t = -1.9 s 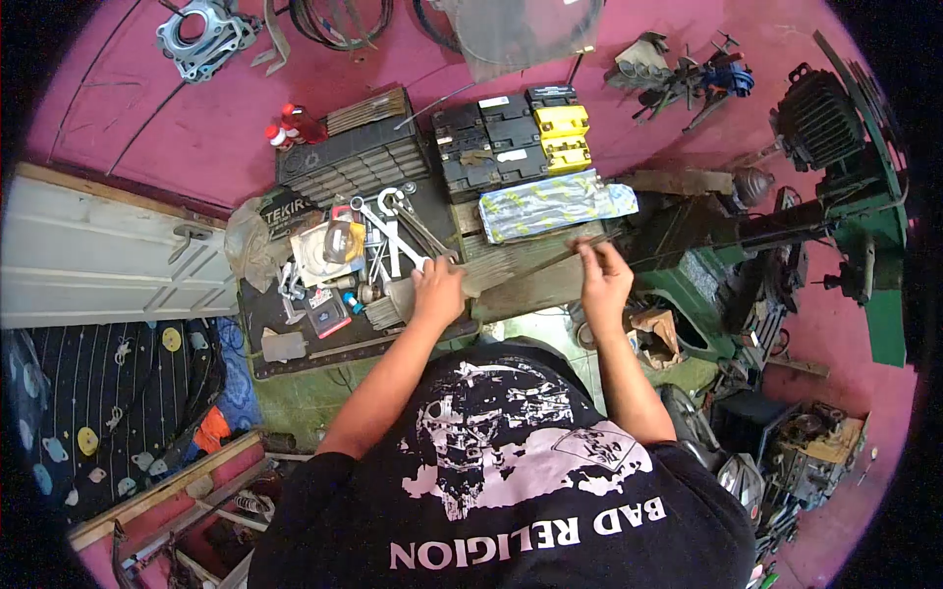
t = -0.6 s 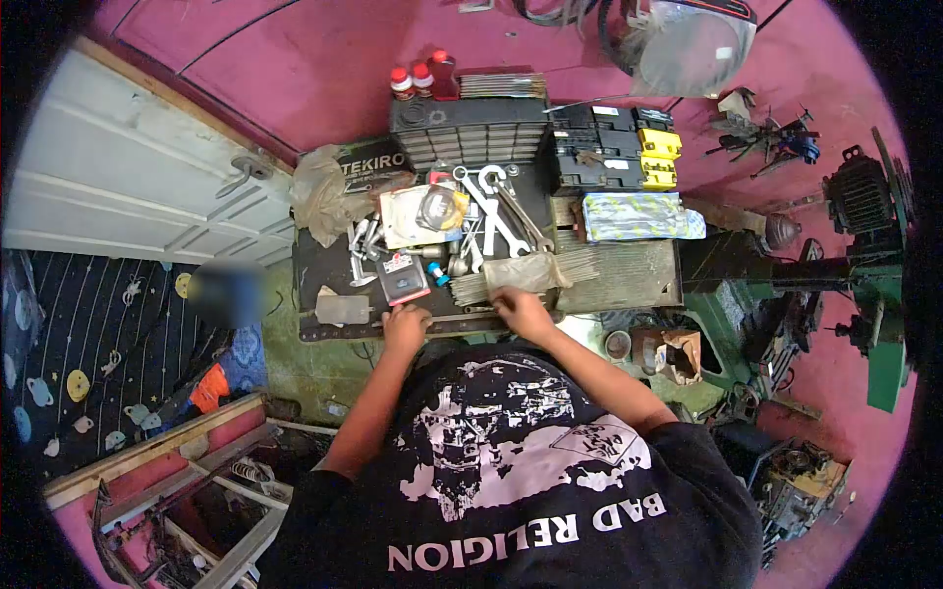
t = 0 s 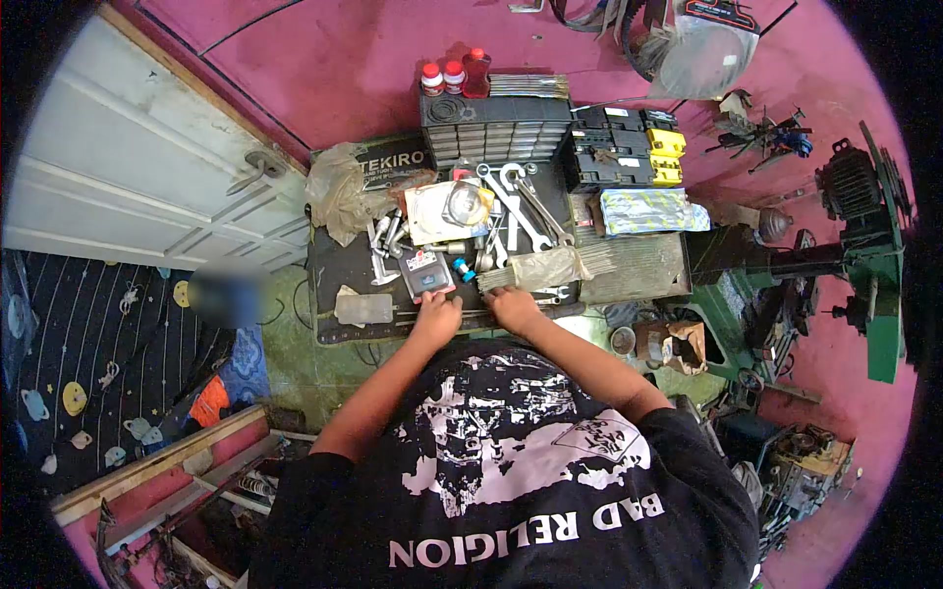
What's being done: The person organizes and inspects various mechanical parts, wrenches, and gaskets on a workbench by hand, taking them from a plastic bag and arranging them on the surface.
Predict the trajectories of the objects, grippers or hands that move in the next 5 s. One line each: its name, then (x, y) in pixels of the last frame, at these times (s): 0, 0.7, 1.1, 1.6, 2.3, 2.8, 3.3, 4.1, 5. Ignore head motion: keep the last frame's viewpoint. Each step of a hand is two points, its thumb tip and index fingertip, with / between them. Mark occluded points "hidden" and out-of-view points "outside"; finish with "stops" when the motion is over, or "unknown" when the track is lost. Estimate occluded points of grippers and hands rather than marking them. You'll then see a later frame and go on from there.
few loose welding rods: (473, 312) (470, 313) (468, 315) (469, 314) (492, 312) (616, 292) (654, 287) (599, 261) hidden
left hand: (455, 312)/(452, 309) (451, 315)/(448, 316) (453, 317)/(449, 317) (447, 316)/(446, 317) (477, 327)/(478, 319) (573, 300)/(569, 297) (634, 294)/(634, 288) (574, 267)/(577, 261) (514, 297)/(507, 264)
right hand: (491, 310)/(493, 305) (490, 311)/(494, 309) (482, 309)/(485, 302) (487, 314)/(489, 308) (527, 305)/(523, 305) (659, 295)/(656, 290) (687, 292)/(686, 281) (627, 246)/(622, 255) (606, 260)/(597, 246)

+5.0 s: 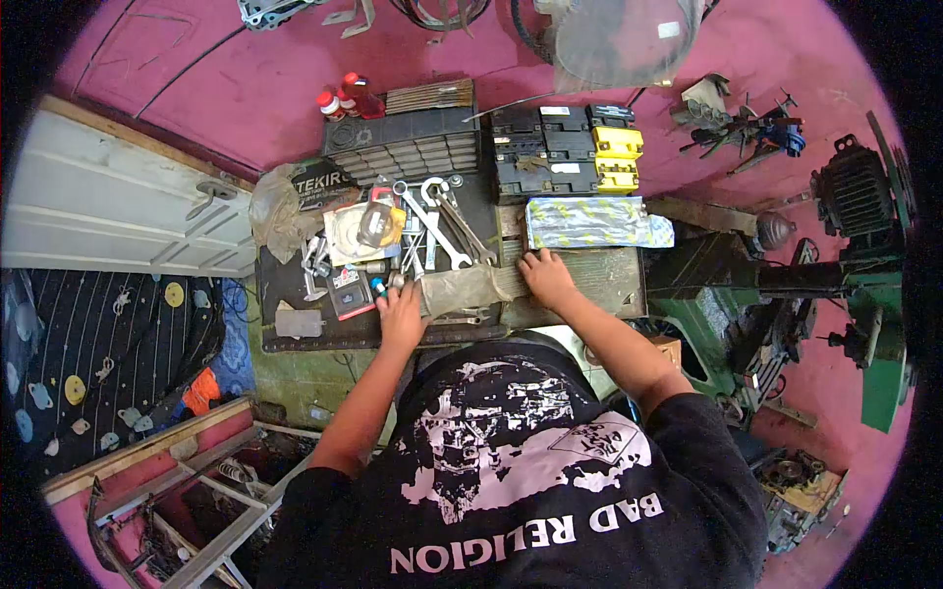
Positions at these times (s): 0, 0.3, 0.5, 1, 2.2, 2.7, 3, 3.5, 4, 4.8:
plastic-wrapped bundle of welding rods: (463, 289) (465, 291) (469, 292) (510, 293) (563, 301) (558, 293) (559, 292) (565, 295) (599, 266) (593, 223)
left hand: (427, 318)/(417, 285) (419, 312)/(419, 290) (419, 308)/(422, 294) (461, 311)/(458, 303) (569, 306)/(568, 280) (565, 296)/(570, 276) (556, 297)/(557, 275) (545, 303)/(546, 285) (555, 284)/(548, 272) (549, 231)/(552, 210)
right hand: (533, 280)/(524, 264) (529, 285)/(527, 276) (529, 296)/(525, 281) (585, 310)/(574, 287) (550, 303)/(567, 305) (540, 301)/(555, 293) (543, 298)/(559, 294) (558, 295)/(572, 298) (676, 243)/(670, 253) (652, 208)/(647, 211)

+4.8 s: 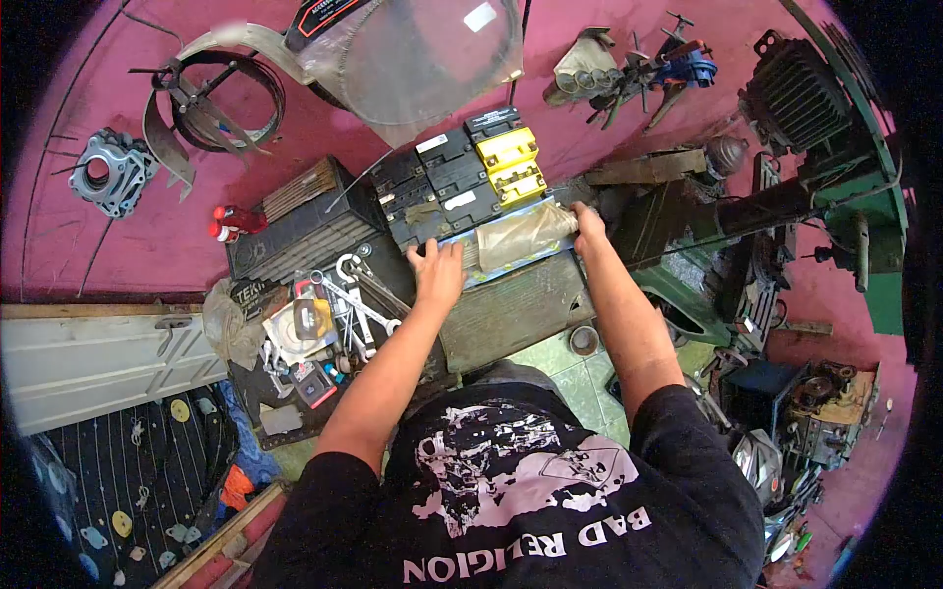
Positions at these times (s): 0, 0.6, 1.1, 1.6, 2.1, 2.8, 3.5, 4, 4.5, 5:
left hand: (462, 273)/(456, 251) (485, 267)/(468, 251) (485, 243)/(484, 247) (469, 237)/(471, 239) (479, 249)/(477, 243) (464, 242)/(457, 235) (458, 252)/(446, 240) (495, 278)/(472, 243) (498, 278)/(470, 242) unknown
right hand: (571, 200)/(568, 203) (567, 203)/(565, 207) (553, 220)/(573, 217) (557, 194)/(566, 200) (547, 212)/(555, 219) (550, 206)/(557, 212) (538, 216)/(540, 191) (519, 245)/(529, 214) unknown

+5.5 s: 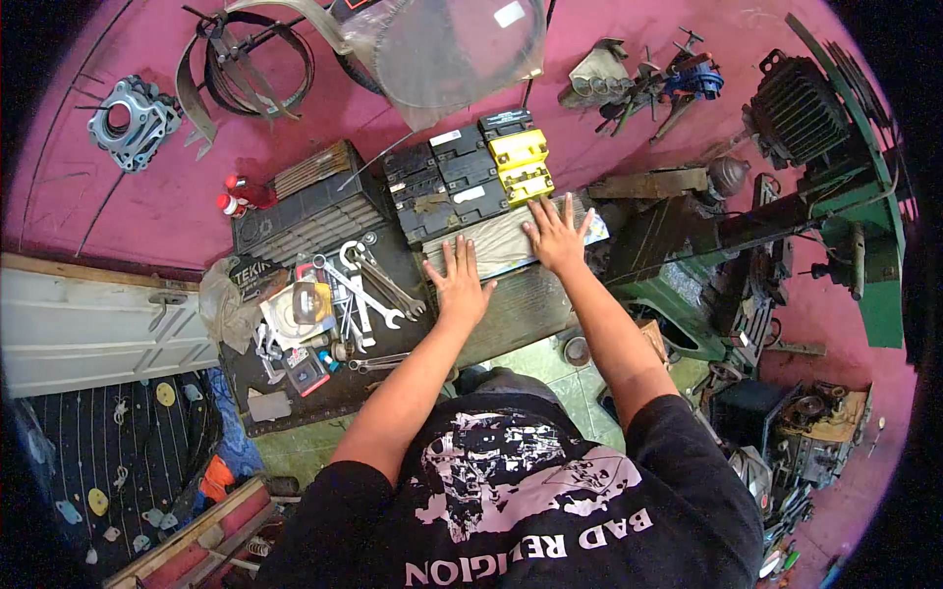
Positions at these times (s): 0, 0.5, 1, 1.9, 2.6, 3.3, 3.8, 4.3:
right hand: (526, 227)/(534, 200) (536, 225)/(548, 197) (592, 193)/(572, 193) (582, 206)/(576, 194) (547, 220)/(553, 196) (581, 210)/(588, 198) (585, 207)/(581, 196) (596, 215)/(582, 209)

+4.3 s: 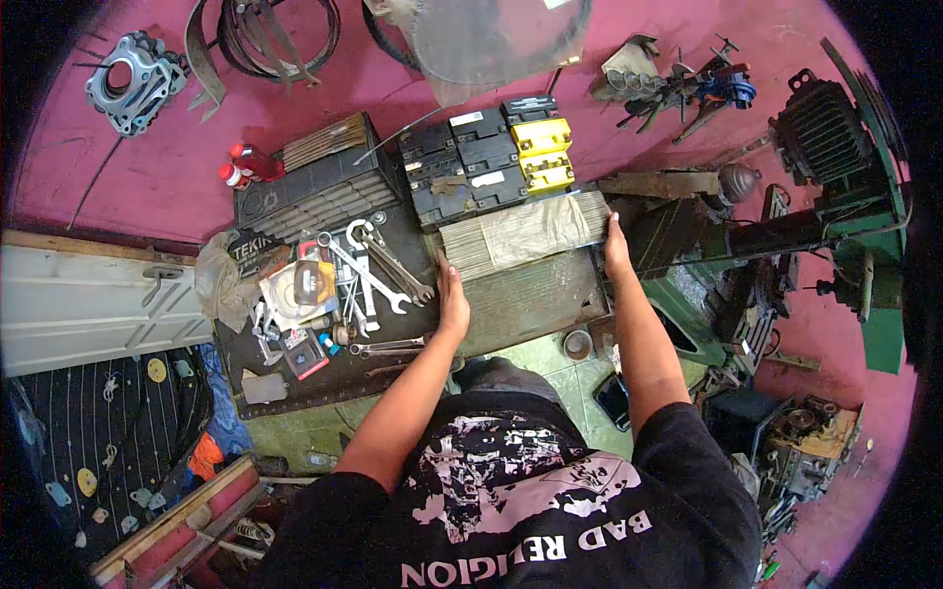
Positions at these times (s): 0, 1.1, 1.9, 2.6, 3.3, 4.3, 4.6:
flat white and yellow parts packet: (298, 292) (298, 292) (298, 292) (298, 292) (339, 312) (375, 305) (375, 305)
copper cylinder gasket: hidden hidden hidden hidden (273, 290) (276, 288) (230, 290)
left hand: (438, 272)/(439, 262) (449, 269)/(444, 257) (441, 286)/(424, 261) (285, 345)/(273, 335) (269, 360)/(268, 345) (263, 311)/(267, 296) (220, 303)/(217, 294)
right hand: (616, 211)/(601, 204) (615, 211)/(603, 199) (602, 235)/(619, 219) (344, 333)/(349, 300) (366, 319)/(372, 310) (283, 294)/(280, 284) (238, 282)/(227, 277)

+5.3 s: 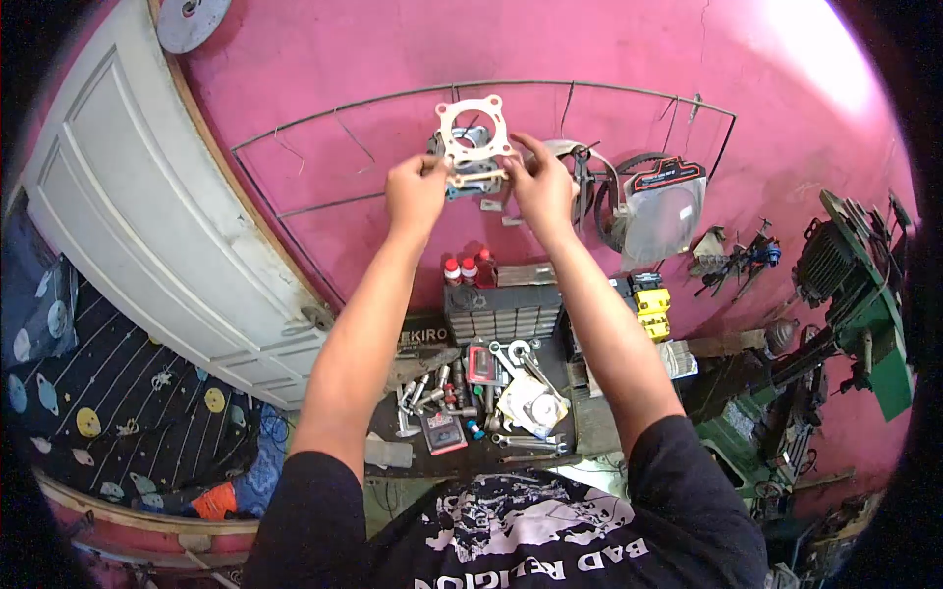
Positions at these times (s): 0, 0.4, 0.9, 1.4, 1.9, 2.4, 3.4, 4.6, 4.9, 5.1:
copper cylinder gasket: (474, 138) (465, 162) (463, 177) stops
crumpled brownish plastic bag: (414, 365) (414, 365) (414, 365) (381, 356) (371, 373) (408, 421) (472, 439) (563, 424) (591, 429) (607, 422)
left hand: (447, 161)/(445, 165) (432, 209)/(435, 210) (395, 433)/(393, 432) (385, 394)/(371, 382) (349, 401)/(343, 398) (416, 425)/(412, 413) (428, 427)/(416, 421) (502, 414)/(506, 411) (552, 418)/(547, 422) (576, 428)/(571, 426)
right hand: (510, 163)/(517, 141) (502, 204)/(499, 180) (500, 442)/(497, 432) (428, 374)/(420, 362) (440, 377)/(444, 374) (439, 439)/(425, 407) (542, 446)/(551, 417) (566, 451)/(567, 428) (619, 434)/(628, 424) (599, 434)/(605, 424)

